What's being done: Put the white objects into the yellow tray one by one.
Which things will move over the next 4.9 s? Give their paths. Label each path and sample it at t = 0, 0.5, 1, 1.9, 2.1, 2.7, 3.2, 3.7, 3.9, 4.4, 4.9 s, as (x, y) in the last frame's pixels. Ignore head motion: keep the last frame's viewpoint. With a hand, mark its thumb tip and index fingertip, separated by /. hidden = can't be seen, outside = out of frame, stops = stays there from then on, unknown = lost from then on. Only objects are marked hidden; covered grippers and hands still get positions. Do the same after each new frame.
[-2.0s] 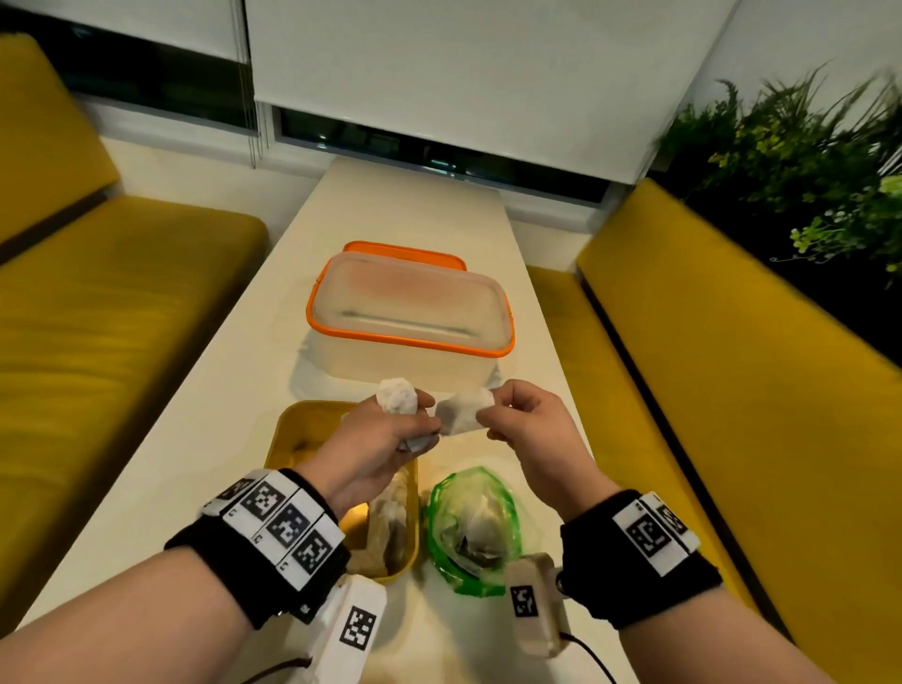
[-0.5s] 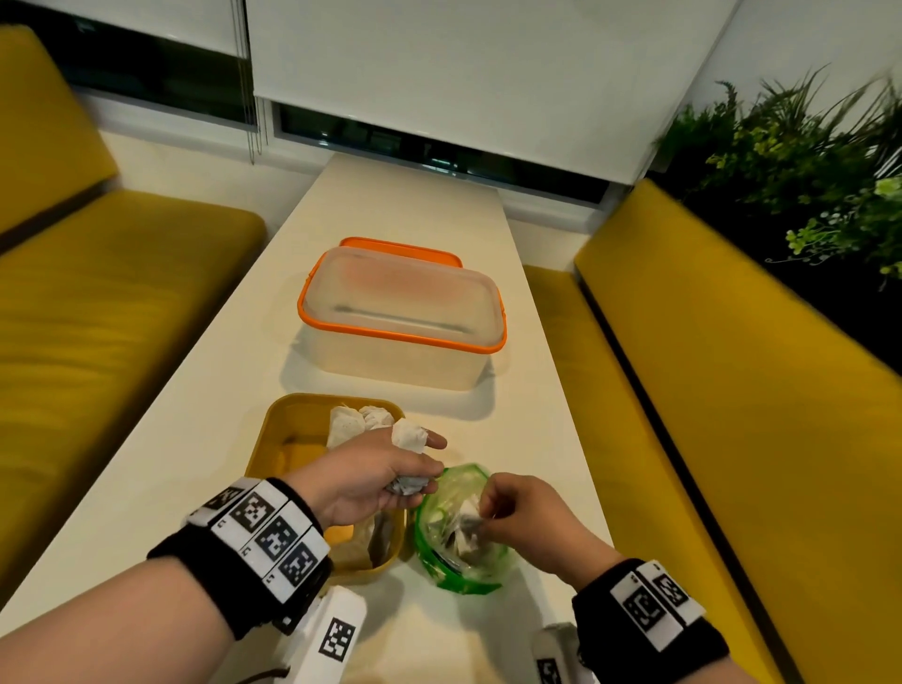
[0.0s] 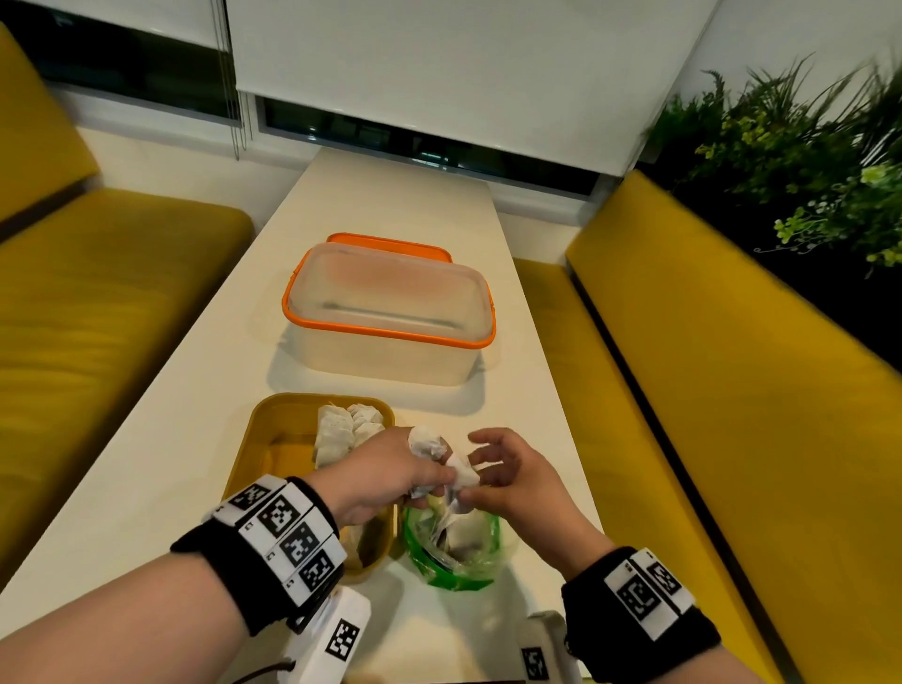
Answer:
bunch of white sachets: (427, 454) (410, 465) (351, 453) (230, 415) (229, 424) (236, 431) (239, 431) (266, 451) (290, 451) (254, 461) (269, 458)
white sachet: (461, 477) (453, 451) hidden hidden hidden hidden hidden hidden hidden hidden hidden
white sachet: hidden hidden hidden (278, 396) (305, 442) (308, 455) (311, 463) hidden hidden hidden hidden
white sachet: hidden hidden hidden hidden hidden hidden hidden hidden (307, 442) (319, 468) (326, 464)
left hand: (460, 475)/(461, 466) (429, 402)/(455, 443) (379, 496)/(392, 458) (259, 394)/(271, 403) (248, 399)/(261, 420) (257, 413)/(272, 426) (259, 415)/(273, 424) (276, 452)/(295, 442) (307, 455)/(326, 450) (264, 445)/(277, 443) (288, 448)/(293, 442)
right hand: (456, 501)/(466, 446) (456, 452)/(459, 438) (363, 447)/(357, 423) (298, 374)/(287, 378) (330, 416)/(316, 418) (309, 449)/(322, 442) (353, 536)/(362, 527) (304, 460)/(319, 456) (303, 438)/(305, 428) (319, 455)/(315, 459) (338, 432)/(321, 443)

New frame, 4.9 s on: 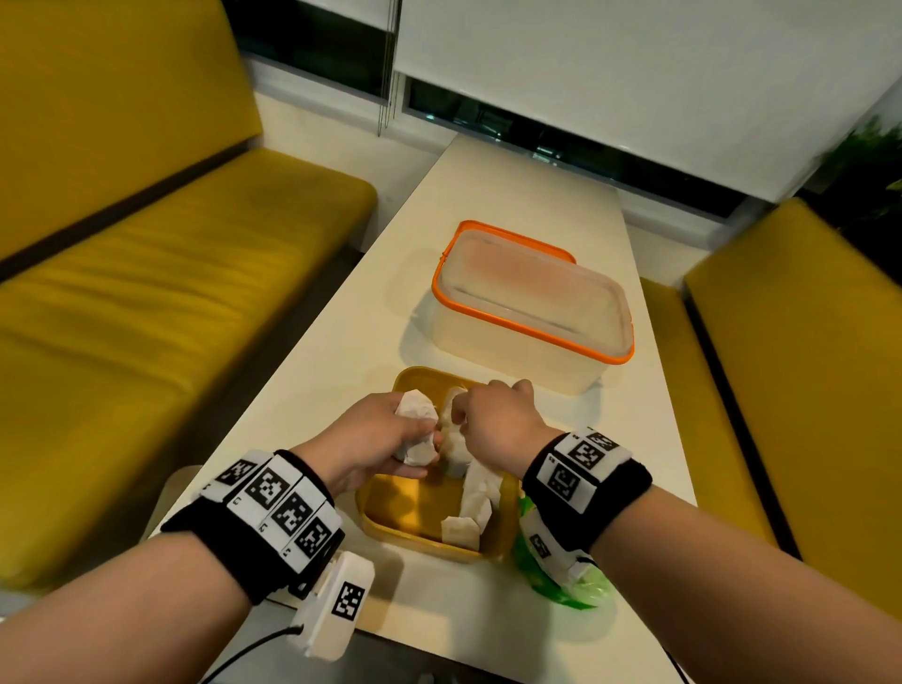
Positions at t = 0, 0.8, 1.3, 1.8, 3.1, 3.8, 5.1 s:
green plastic bag: (552, 570) (552, 570) (552, 570) (552, 570) (552, 570) (552, 570) (602, 538)
bunch of white sachets: (417, 426) (421, 399) (430, 411) (446, 421) (442, 417) hidden hidden
white sachet: hidden (462, 446) (455, 460) (452, 474) hidden hidden hidden
left hand: (435, 421)/(439, 416) (431, 406)/(444, 400) (437, 403)/(451, 403) (448, 430)/(460, 427) (442, 434)/(462, 430) (440, 454)/(442, 462) (533, 506)/(528, 480)
right hand: (472, 415)/(453, 422) (475, 424)/(466, 425) (472, 436)/(459, 443) (450, 409)/(448, 402) (441, 413)/(439, 406) (462, 424)/(464, 417) (615, 526)/(620, 515)

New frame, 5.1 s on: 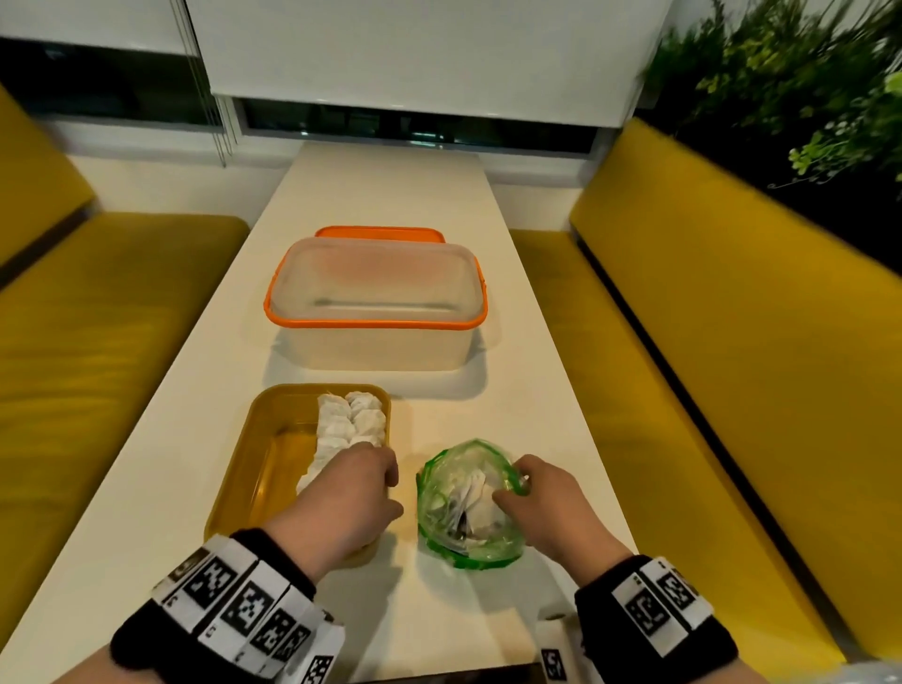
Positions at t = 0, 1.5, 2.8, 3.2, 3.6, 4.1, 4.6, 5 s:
green plastic bag: (469, 505) (503, 492) (489, 513) stops
bunch of white sachets: hidden hidden hidden (485, 445) (438, 407) (412, 418) (443, 429) (442, 431)
white sachet: hidden hidden hidden hidden hidden (498, 464) (478, 450) hidden
left hand: (408, 497)/(401, 473) (474, 473)/(490, 433) (465, 513)/(464, 444) (486, 462)/(474, 401) (459, 408)/(474, 410) (430, 407)/(442, 420) (473, 456)/(466, 450) (452, 450)/(437, 445)
right hand: (496, 485)/(505, 471) (525, 476)/(522, 470) (478, 470)/(471, 438) (490, 434)/(490, 440) (488, 473)/(495, 473) (496, 470)/(503, 471) (460, 463)/(464, 422) (471, 483)/(473, 470)

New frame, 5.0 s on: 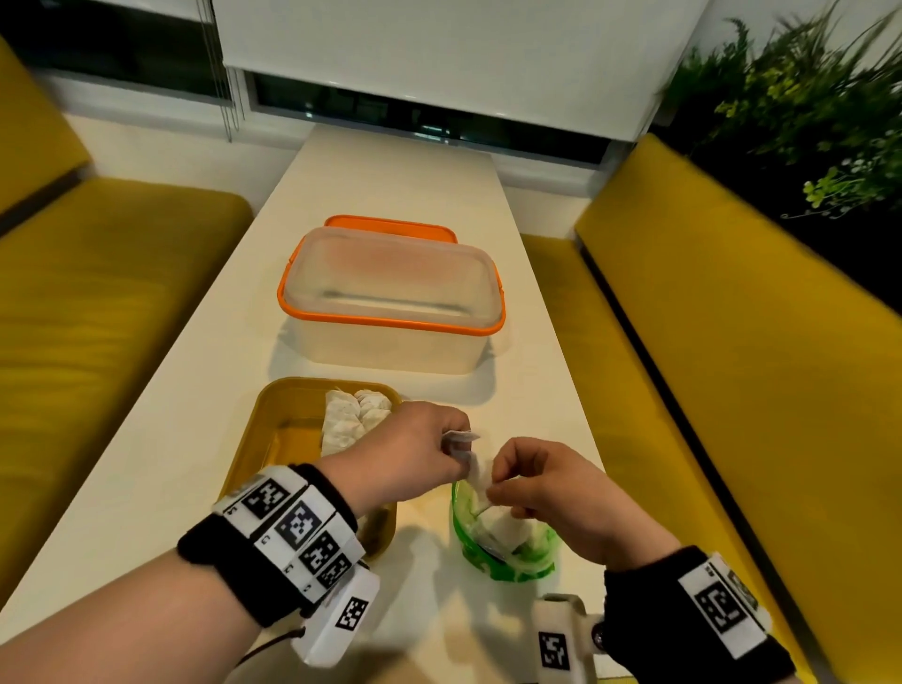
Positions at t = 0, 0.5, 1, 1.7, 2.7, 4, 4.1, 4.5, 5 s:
bunch of white sachets: (459, 441) (455, 459) (417, 434) (468, 456) (469, 480) (457, 433) (441, 434) (351, 429) (265, 453)
white sachet: hidden hidden hidden hidden hidden hidden hidden (374, 439) (291, 515)
left hand: (469, 462)/(454, 455) (480, 478)/(499, 466) (446, 434)/(458, 432) (496, 429)/(514, 457) (489, 414)/(506, 466) (484, 428)/(495, 429) (470, 435)/(479, 429) (385, 438)/(383, 421) (289, 460)/(293, 453)
right hand: (488, 498)/(492, 485) (458, 448)/(456, 424) (513, 510)/(514, 515) (481, 439)/(475, 432) (490, 458)/(482, 455) (467, 453)/(469, 438) (464, 439)/(473, 424) (395, 409)/(384, 394) (325, 479)/(317, 482)

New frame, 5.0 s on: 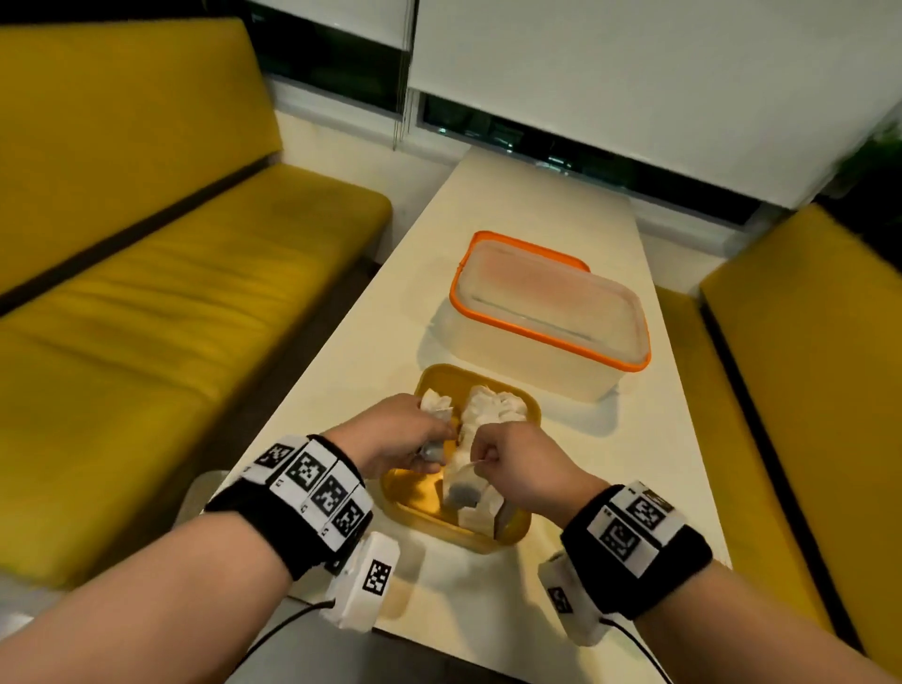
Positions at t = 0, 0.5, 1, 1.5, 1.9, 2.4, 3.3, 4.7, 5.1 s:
bunch of white sachets: (435, 422) (438, 479) (452, 467) (449, 462) (451, 449) (478, 483) (432, 417) (439, 405) (433, 410)
white sachet: (462, 479) (483, 477) (481, 481) (481, 481) (481, 481) hidden hidden hidden hidden
white sachet: hidden hidden hidden hidden hidden hidden (465, 436) (465, 415) (455, 479)
left hand: (454, 434)/(456, 429) (455, 474)/(456, 482) (465, 467)/(471, 472) (455, 463)/(469, 463) (458, 461)/(470, 461) (455, 507)/(477, 506) (461, 438)/(461, 426) (447, 442)/(463, 415) (439, 453)/(443, 430)
right hand: (475, 460)/(466, 461) (505, 489)/(502, 476) (505, 487)/(493, 472) (503, 472)/(504, 469) (517, 478)/(504, 468) (502, 482)/(498, 458) (479, 423)/(472, 422) (456, 411)/(453, 392) (463, 464)/(448, 456)

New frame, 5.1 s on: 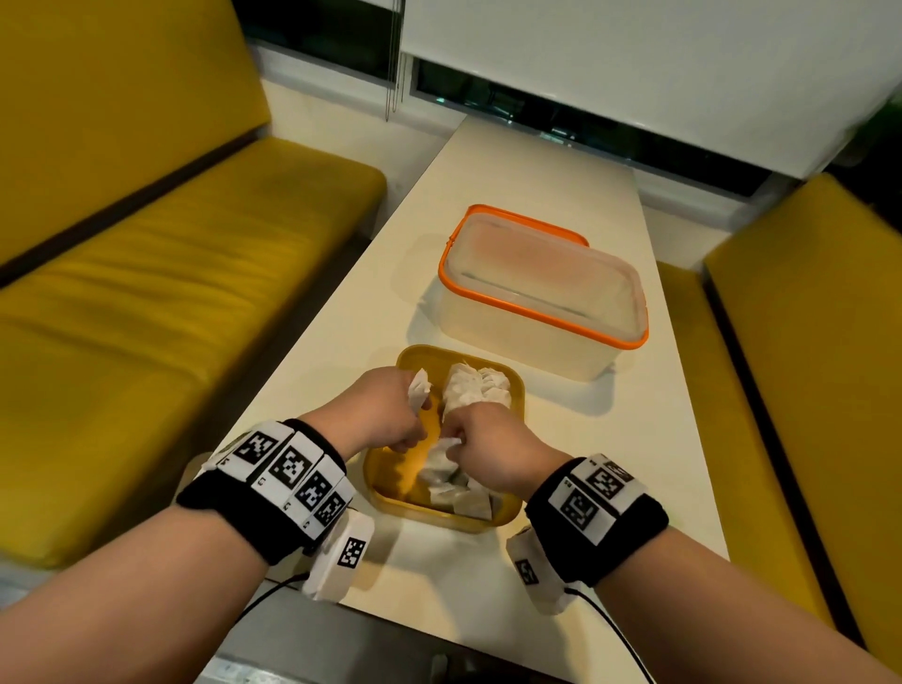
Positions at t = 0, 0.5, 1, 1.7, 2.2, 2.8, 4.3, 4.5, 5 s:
bunch of white sachets: (419, 391) (430, 411) (416, 380) (418, 386) (429, 400) (425, 396) (454, 416) (472, 435) hidden
white sachet: (441, 461) (450, 469) (442, 470) (452, 479) (452, 479) hidden hidden hidden hidden
white sachet: hidden hidden hidden hidden (465, 412) (456, 484) (447, 489) stops
left hand: (425, 435)/(430, 411) (436, 454)/(438, 435) (434, 414)/(433, 400) (428, 422)/(446, 398) (455, 427)/(462, 408) (449, 425)/(452, 408) (448, 455)/(474, 440) (471, 471)/(479, 434) (467, 436)/(467, 414)
right hand: (451, 445)/(436, 438) (462, 457)/(450, 446) (457, 461)/(455, 469) (461, 443)/(455, 435) (461, 405)/(459, 388) (465, 491)/(449, 473) (448, 417)/(444, 401) (475, 424)/(473, 419) (488, 484)/(474, 475)

